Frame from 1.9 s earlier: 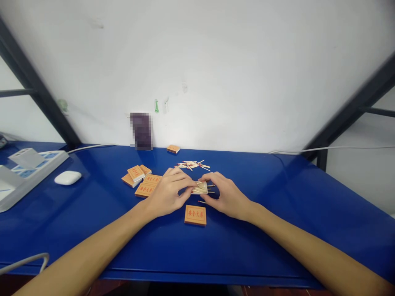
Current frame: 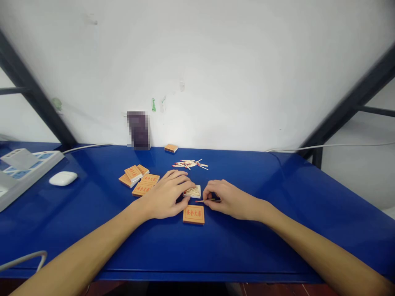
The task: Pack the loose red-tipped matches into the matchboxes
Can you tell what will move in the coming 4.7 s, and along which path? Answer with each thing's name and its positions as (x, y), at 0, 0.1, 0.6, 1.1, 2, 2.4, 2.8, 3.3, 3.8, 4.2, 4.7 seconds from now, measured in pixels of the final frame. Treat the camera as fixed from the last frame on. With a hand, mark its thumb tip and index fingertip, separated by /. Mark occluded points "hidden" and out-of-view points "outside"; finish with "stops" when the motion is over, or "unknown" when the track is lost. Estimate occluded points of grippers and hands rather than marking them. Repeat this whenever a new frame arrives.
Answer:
matchbox tray filled with matches: (193, 192) (194, 191) (193, 190) (192, 191) (196, 193) (194, 193) (198, 192) (200, 192) (200, 192) (202, 193) (199, 195)
small bunch of red-tipped matches: (205, 190) (204, 190) (202, 189) (195, 179) (194, 179) (190, 186) (195, 190) hidden hidden hidden hidden
red-tipped match: (201, 201) (202, 201) (219, 205) (219, 205) (219, 205) (218, 204) (217, 203) (217, 202) (205, 182) (201, 185) hidden
left hand: (189, 195)/(198, 189) (187, 193)/(197, 189) (182, 190)/(195, 186) (192, 192)/(198, 182) (198, 198)/(196, 185) (197, 197)/(195, 184) (196, 196)/(196, 186) (188, 185)/(192, 186) (187, 188)/(190, 189) (191, 189)/(192, 192) (192, 187)/(193, 190)
right hand: (206, 200)/(207, 204) (206, 201)/(207, 204) (208, 191)/(211, 194) (202, 182)/(203, 185) (199, 179)/(200, 186) (196, 188)/(197, 192) (198, 190)/(200, 193) (222, 207)/(225, 207) (209, 183)/(209, 186) (205, 186)/(206, 189) (203, 192)/(204, 194)

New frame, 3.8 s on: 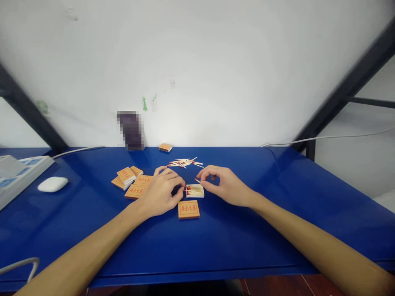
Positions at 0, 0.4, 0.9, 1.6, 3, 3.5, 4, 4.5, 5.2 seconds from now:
left hand: (182, 188)/(185, 189) (185, 188)/(187, 191) (186, 187)/(187, 189) (187, 197)/(193, 192) (186, 205)/(196, 199) (186, 202)/(194, 197) (185, 202)/(192, 197) (185, 198)/(191, 192) (186, 202)/(193, 195)
right hand: (203, 182)/(203, 185) (199, 185)/(200, 187) (198, 190)/(198, 193) (200, 199)/(196, 195) (198, 197)/(201, 197) (199, 197)/(205, 197) (198, 198)/(200, 196) (198, 198)/(192, 191) (198, 199)/(190, 192)

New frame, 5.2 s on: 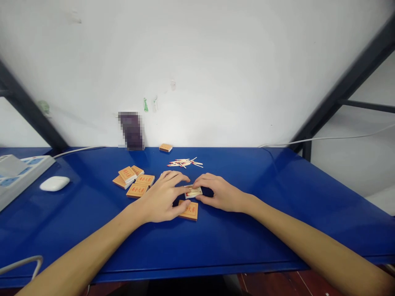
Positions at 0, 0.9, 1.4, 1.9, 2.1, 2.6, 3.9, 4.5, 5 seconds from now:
matchbox tray filled with matches: (193, 192) (199, 189) (198, 185) (196, 185) (196, 187) hidden hidden hidden hidden
orange matchbox sleeve: (189, 211) (183, 192) (184, 193) (186, 189) (189, 190) (194, 196) (160, 163) (151, 171) (151, 171)
orange matchbox sleeve: (165, 148) (165, 148) (165, 148) (165, 148) (165, 148) (165, 148) (165, 148) (171, 144) (185, 148)
empty white matchbox tray: hidden hidden hidden hidden hidden (161, 178) hidden hidden (175, 199)
left hand: (187, 201)/(193, 194) (186, 198)/(189, 185) (187, 198)/(195, 180) (186, 192)/(196, 178) (188, 194)/(197, 182) (192, 200)/(201, 190) (191, 212)/(193, 210) (184, 198)/(189, 199) (182, 190)/(187, 193)
right hand: (198, 198)/(190, 192) (206, 194)/(200, 185) (201, 189)/(195, 178) (199, 190)/(195, 177) (195, 197)/(191, 177) (197, 201)/(191, 194) (163, 167)/(169, 166) (172, 147)/(171, 140) (214, 158)/(209, 157)

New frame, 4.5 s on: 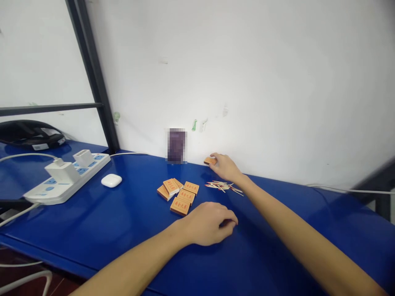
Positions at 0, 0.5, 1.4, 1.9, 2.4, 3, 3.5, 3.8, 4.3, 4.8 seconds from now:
orange matchbox sleeve: (210, 161) (226, 169) (259, 185) stops
empty white matchbox tray: hidden (228, 224) (220, 204) (220, 207) (238, 224) (238, 199) (228, 201) (236, 211) (238, 221) (238, 221)
left hand: (232, 225)/(237, 228) (235, 215)/(238, 221) (220, 209)/(216, 211) (218, 213)/(218, 216) (234, 230)/(237, 235) (231, 204)/(241, 200) (224, 190)/(228, 198) (232, 209)/(234, 212) (233, 225)/(244, 222) (232, 228)/(240, 224)
right hand: (211, 164)/(210, 157) (257, 186)/(251, 183) (243, 192)/(233, 180) (241, 195)/(229, 187) (242, 195)/(234, 193) (246, 194)/(240, 194) (246, 195)/(236, 190) (246, 192)/(236, 188) (245, 195)/(239, 190) (245, 197)/(244, 200)

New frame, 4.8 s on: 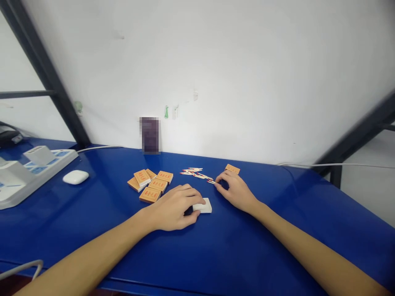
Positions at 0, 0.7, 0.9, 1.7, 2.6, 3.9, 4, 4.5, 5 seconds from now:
bundle of red-tipped matches: (211, 182) (210, 189) (211, 189) (211, 189) (211, 189) (213, 189) (213, 189) (213, 190) (212, 192)
left hand: (198, 213)/(207, 207) (197, 212)/(205, 210) (198, 213)/(205, 210) (198, 212)/(205, 211) (200, 212)/(206, 210) (200, 209)/(207, 206) (199, 210)/(208, 206) (200, 213)/(209, 208) (195, 195)/(199, 196)
right hand: (216, 182)/(216, 185) (216, 186)/(215, 189) (224, 182)/(217, 184) (225, 225)/(220, 212) (217, 184)/(209, 179) (218, 187)/(217, 189) (217, 189)/(215, 188) (216, 190)/(216, 191) (214, 192)/(213, 194)

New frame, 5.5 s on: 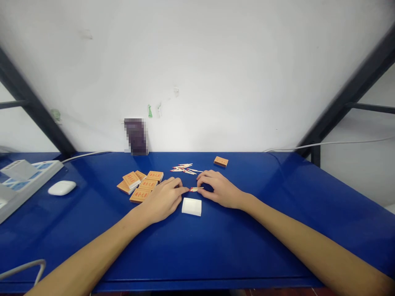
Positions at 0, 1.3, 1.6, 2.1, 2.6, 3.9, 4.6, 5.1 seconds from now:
few red-tipped matches: hidden (189, 174) (189, 173) (189, 172) (189, 172) (196, 179) stops
left hand: (181, 193)/(191, 192) (179, 195)/(189, 193) (178, 194)/(192, 193) (178, 193)/(194, 186) (180, 194)/(194, 188) (174, 194)/(187, 195) (180, 173)/(183, 179) (181, 180)/(187, 184)
right hand: (199, 190)/(198, 190) (195, 176)/(184, 171) (197, 175)/(189, 174) (196, 178)/(187, 174) (196, 178)/(188, 176) (204, 174)/(202, 175) (201, 175)/(201, 178) (201, 176)/(198, 177)

